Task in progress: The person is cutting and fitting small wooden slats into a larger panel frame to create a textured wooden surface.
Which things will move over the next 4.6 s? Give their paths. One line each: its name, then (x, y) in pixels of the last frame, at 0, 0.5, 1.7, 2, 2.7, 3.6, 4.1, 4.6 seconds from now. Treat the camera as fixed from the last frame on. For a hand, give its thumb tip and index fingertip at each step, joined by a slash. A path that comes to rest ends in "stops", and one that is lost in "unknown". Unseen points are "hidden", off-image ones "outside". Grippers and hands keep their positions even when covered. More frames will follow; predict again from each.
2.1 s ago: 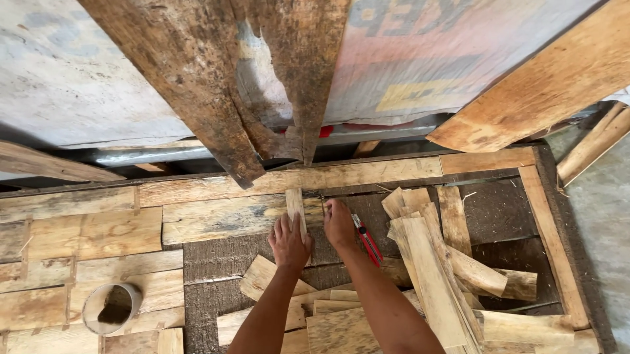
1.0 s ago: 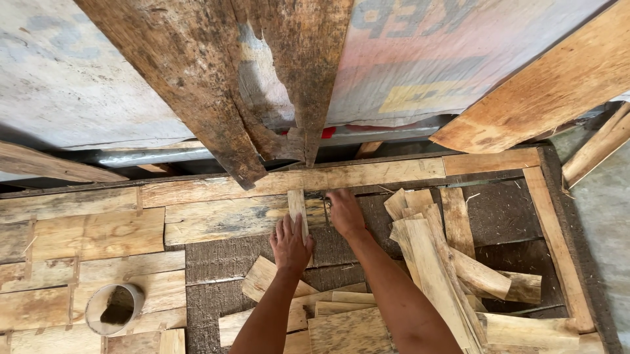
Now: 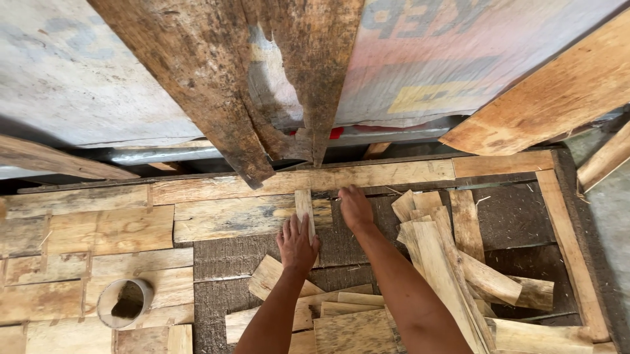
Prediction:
narrow pale wooden slat: (306, 224) (305, 223) (302, 222) (304, 221) (308, 273) (299, 293) (264, 301) (243, 296)
left hand: (315, 236)/(303, 213) (315, 235)/(303, 213) (312, 238)/(299, 214) (311, 238)/(298, 209) (318, 287)/(291, 260) (293, 297)/(298, 294) (269, 300)/(275, 304) (248, 296)/(255, 303)
right hand: (343, 199)/(342, 195) (341, 199)/(341, 195) (332, 212)/(335, 201) (332, 224)/(334, 211) (318, 272)/(317, 267) (312, 302)/(318, 292) (279, 319)/(273, 300) (258, 320)/(261, 288)

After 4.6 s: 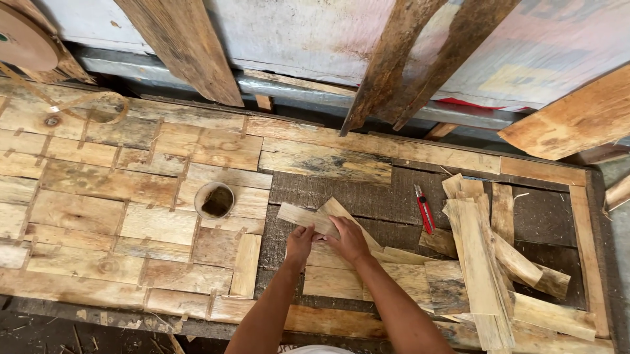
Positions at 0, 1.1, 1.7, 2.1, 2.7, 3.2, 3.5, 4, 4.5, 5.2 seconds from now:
narrow pale wooden slat: (311, 220) (321, 214) (338, 240) (301, 203) (289, 180) (290, 179) (301, 184) (319, 198) (334, 222) (334, 240)
left hand: (313, 224)/(316, 232) (301, 214)/(305, 218) (331, 232)/(331, 236) (291, 206)/(294, 210) (282, 203)/(267, 184) (282, 203)/(268, 185) (283, 204)/(268, 187) (301, 212)/(292, 199) (314, 223)/(304, 207) (313, 242)/(307, 230)
right hand: (325, 239)/(330, 215) (349, 220)/(348, 221) (338, 211)/(340, 199) (314, 221)/(317, 203) (308, 194)/(308, 179) (308, 193)/(309, 178) (320, 196)/(319, 181) (336, 210)/(337, 194) (343, 232)/(347, 213) (341, 240)/(341, 225)

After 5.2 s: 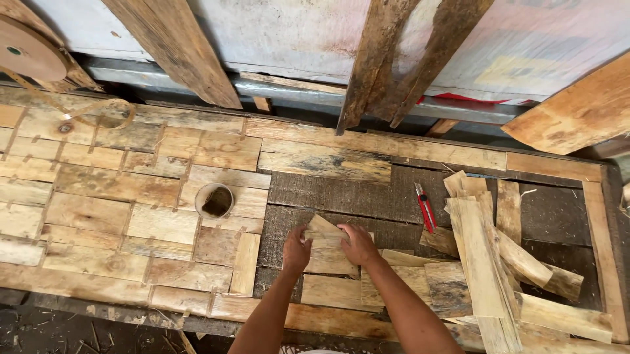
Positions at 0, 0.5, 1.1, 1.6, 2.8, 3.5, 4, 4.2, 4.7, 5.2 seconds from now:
narrow pale wooden slat: (333, 239) (336, 241) (340, 236) (336, 226) stops
red utility knife: (425, 207) (425, 207) (425, 207) (425, 207) (425, 207) (425, 212) (416, 228) (407, 229) (383, 223) (310, 213)
clear plastic cup with dark sponge: (215, 201) (215, 201) (215, 201) (215, 201) (215, 201) (215, 201) (215, 201) (215, 201) (215, 201) (230, 204)
left hand: (311, 241)/(306, 230) (310, 241)/(303, 226) (308, 237)/(307, 230) (305, 227)/(304, 225) (301, 224)/(306, 226) (326, 236)/(315, 222) (343, 253)/(334, 237) (347, 256)/(337, 239) (331, 250)/(323, 236) (226, 218)/(221, 218)
right hand: (339, 239)/(339, 225) (341, 246)/(340, 233) (373, 233)/(373, 223) (368, 230)/(367, 224) (372, 226)/(369, 221) (421, 229)/(430, 217) (416, 241)/(424, 232) (410, 241)/(415, 233) (382, 234)/(381, 234) (302, 223)/(304, 220)

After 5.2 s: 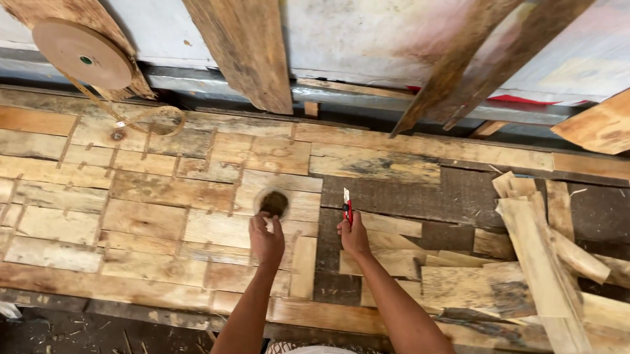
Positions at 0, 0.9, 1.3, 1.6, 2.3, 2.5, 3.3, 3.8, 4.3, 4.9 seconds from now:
red utility knife: (348, 209) (317, 204) (308, 197) (307, 193) (296, 185) stops
clear plastic cup with dark sponge: (273, 204) (255, 198) (244, 193) stops
left hand: (277, 216)/(272, 217) (236, 203)/(235, 197) (251, 196)/(243, 184) (291, 192)/(290, 172) (289, 185)/(296, 171) (287, 184)/(296, 175) (288, 184)/(297, 177) stops
right hand: (345, 219)/(345, 216) (315, 212)/(316, 210) (305, 205)/(307, 203) (303, 201)/(306, 201) (293, 198)/(305, 181) stops

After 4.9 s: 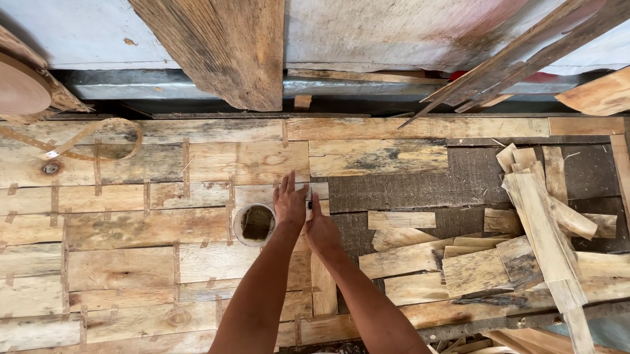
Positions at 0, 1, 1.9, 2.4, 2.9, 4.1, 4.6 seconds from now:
red utility knife: (312, 206) (314, 203) (313, 204) (313, 215) (317, 209) (314, 219) (313, 202)
right hand: (306, 218)/(320, 194) (313, 216)/(320, 189) (310, 214)/(319, 190) (310, 228)/(320, 202) (315, 222)/(324, 196) (313, 231)/(322, 206) (312, 213)/(319, 188)

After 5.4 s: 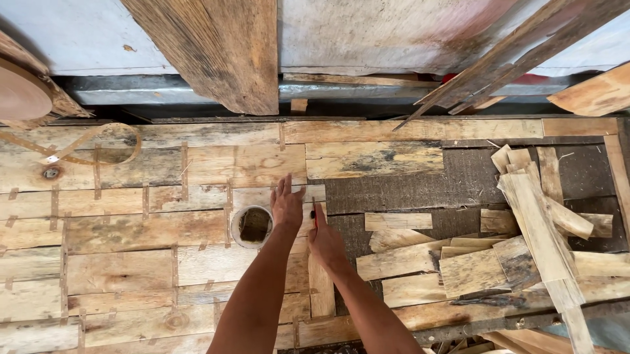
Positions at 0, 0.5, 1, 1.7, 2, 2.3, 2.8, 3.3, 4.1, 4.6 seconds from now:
red utility knife: (314, 215) (310, 204) (309, 204) (312, 207) (309, 203) (309, 203) (312, 217) (309, 204) (314, 237) (313, 247)
right hand: (311, 231)/(321, 206) (309, 214)/(317, 190) (307, 214)/(315, 190) (311, 220)/(320, 196) (308, 215)/(316, 191) (306, 213)/(315, 189) (310, 232)/(319, 206) (307, 216)/(315, 192) (311, 242)/(320, 226) (317, 197)/(326, 189)

